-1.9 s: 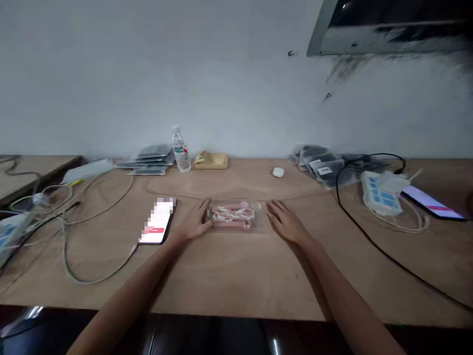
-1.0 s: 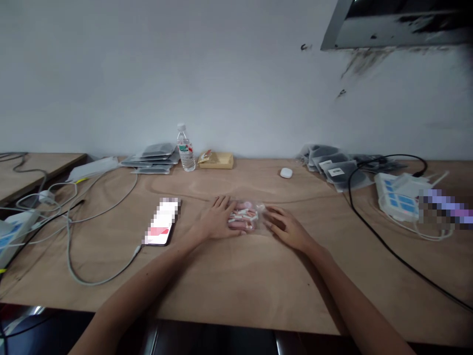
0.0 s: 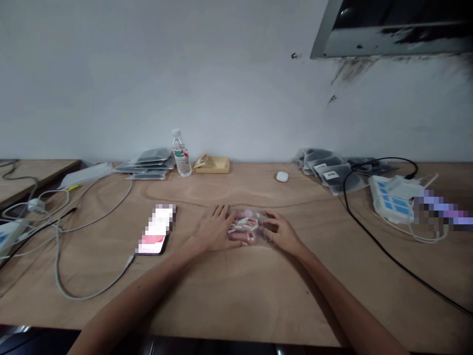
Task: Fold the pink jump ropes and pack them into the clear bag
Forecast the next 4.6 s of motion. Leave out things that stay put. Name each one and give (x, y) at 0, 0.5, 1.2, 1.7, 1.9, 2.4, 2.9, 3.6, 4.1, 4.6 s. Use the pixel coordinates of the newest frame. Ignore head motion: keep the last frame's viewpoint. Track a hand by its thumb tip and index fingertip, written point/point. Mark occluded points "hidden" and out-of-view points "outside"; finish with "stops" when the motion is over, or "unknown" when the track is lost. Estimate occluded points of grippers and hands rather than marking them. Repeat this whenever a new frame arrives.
pink beaded jump rope: (242, 227) (243, 227) (257, 219) (257, 220) (255, 220) (261, 217) (261, 217) (261, 217) (260, 216) (271, 219)
clear plastic bag: (243, 228) (242, 227) (240, 219) (236, 218) (235, 217) (233, 213) stops
left hand: (246, 245)/(240, 216) (247, 246)/(240, 215) (237, 237)/(233, 205) (236, 236)/(231, 205) (236, 236)/(230, 205) (233, 230)/(225, 201) stops
right hand: (258, 226)/(257, 224) (259, 225)/(259, 228) (283, 216)/(282, 218) (276, 223)/(274, 206) (271, 227)/(266, 207) (276, 221)/(270, 212) (273, 223)/(268, 208) (266, 229)/(262, 206) (266, 228)/(260, 211) (275, 233)/(267, 207)

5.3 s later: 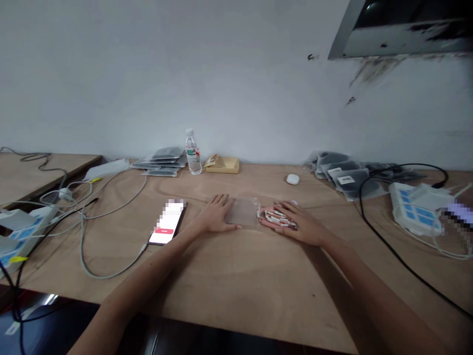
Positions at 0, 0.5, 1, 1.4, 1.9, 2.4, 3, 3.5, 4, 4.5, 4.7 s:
pink beaded jump rope: (280, 219) (292, 227) (287, 249) (255, 249) (238, 232) (243, 223) stops
clear plastic bag: (238, 212) (239, 211) (238, 208) (238, 206) (245, 194) (240, 188) stops
left hand: (241, 229)/(236, 200) (240, 227)/(235, 200) (239, 223)/(233, 196) (240, 221)/(233, 195) (248, 207)/(244, 182) (241, 231)/(240, 213) (238, 228)/(233, 205) (239, 230)/(236, 211) stops
right hand: (276, 229)/(271, 209) (295, 237)/(287, 220) (293, 261)/(282, 237) (258, 261)/(250, 237) (240, 237)/(241, 216) (249, 227)/(247, 209) (258, 233)/(257, 205) (258, 231)/(258, 205) (259, 231)/(258, 206) (259, 231)/(259, 205) (259, 235)/(259, 205)

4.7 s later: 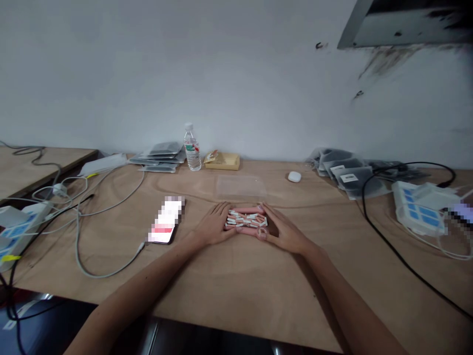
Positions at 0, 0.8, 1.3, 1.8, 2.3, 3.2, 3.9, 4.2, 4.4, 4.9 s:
pink beaded jump rope: (245, 220) (251, 222) (248, 209) (240, 217) (243, 219) (246, 219) (247, 217) (245, 218) (246, 219) (247, 215)
left hand: (240, 230)/(236, 208) (251, 233)/(249, 214) (249, 227)/(247, 208) unknown
right hand: (259, 233)/(260, 204) (261, 229)/(257, 208) (285, 209)/(263, 197) (250, 187)/(226, 191) (252, 191)/(228, 191) (254, 188)/(230, 191) (258, 182)/(234, 187) (254, 183)/(231, 189) (254, 183)/(231, 188) (263, 180)/(250, 178)

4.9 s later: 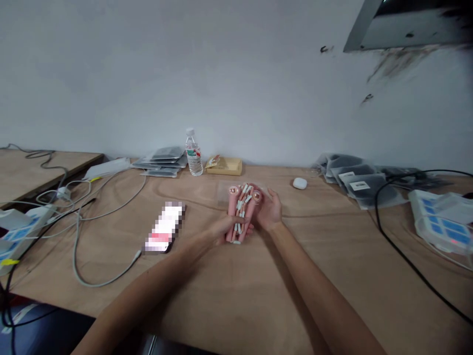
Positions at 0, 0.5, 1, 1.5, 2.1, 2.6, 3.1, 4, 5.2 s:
right hand: (265, 187)/(252, 185) (268, 223)/(263, 208) (259, 238)/(257, 213) (260, 238)/(257, 213) (261, 238)/(259, 213) stops

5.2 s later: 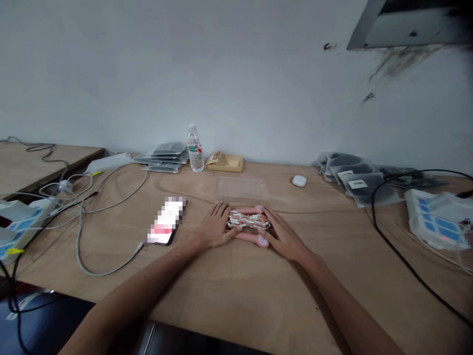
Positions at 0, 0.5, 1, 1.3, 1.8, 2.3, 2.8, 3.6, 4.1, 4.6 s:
pink beaded jump rope: (248, 223) (251, 224) (254, 224) (261, 223) (263, 222) (269, 222) (275, 220) (278, 217) (271, 222) (271, 221)
clear plastic bag: (243, 187) (243, 187) (243, 187) (238, 188) (231, 193) (225, 196) (224, 205) (224, 213) (226, 214) (228, 217)
left hand: (240, 228)/(236, 210) (248, 240)/(244, 212) (233, 206)/(231, 193) (225, 209)/(223, 196) (230, 195)/(224, 186) (223, 201)/(218, 188) (223, 210)/(219, 196) (236, 232)/(233, 198) (236, 234)/(235, 201) (240, 236)/(239, 202)
right hand: (261, 230)/(260, 206) (255, 234)/(254, 210) (259, 235)/(256, 215) (266, 233)/(263, 213) (268, 236)/(266, 214) (273, 232)/(271, 212) (279, 231)/(278, 213) (278, 227)/(282, 211) (275, 235)/(272, 211) (269, 231)/(270, 211)

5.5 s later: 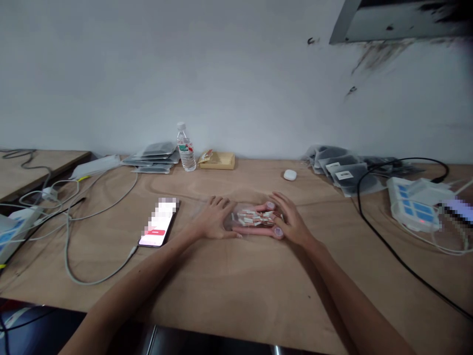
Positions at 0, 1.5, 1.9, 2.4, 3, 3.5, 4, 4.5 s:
pink beaded jump rope: (256, 220) (247, 220) (248, 221) (238, 221) stops
left hand: (241, 238)/(238, 206) (239, 239)/(239, 204) (234, 240)/(237, 205) (241, 241)/(239, 206) (248, 246)/(242, 212) (247, 243)/(242, 210) (248, 243)/(242, 210) (247, 239)/(241, 207)
right hand: (269, 215)/(267, 195) (262, 212)/(255, 202) (267, 240)/(262, 204) (254, 236)/(251, 208) (246, 238)/(245, 211) (257, 227)/(259, 204) (258, 226)/(256, 207) (262, 223)/(253, 210)

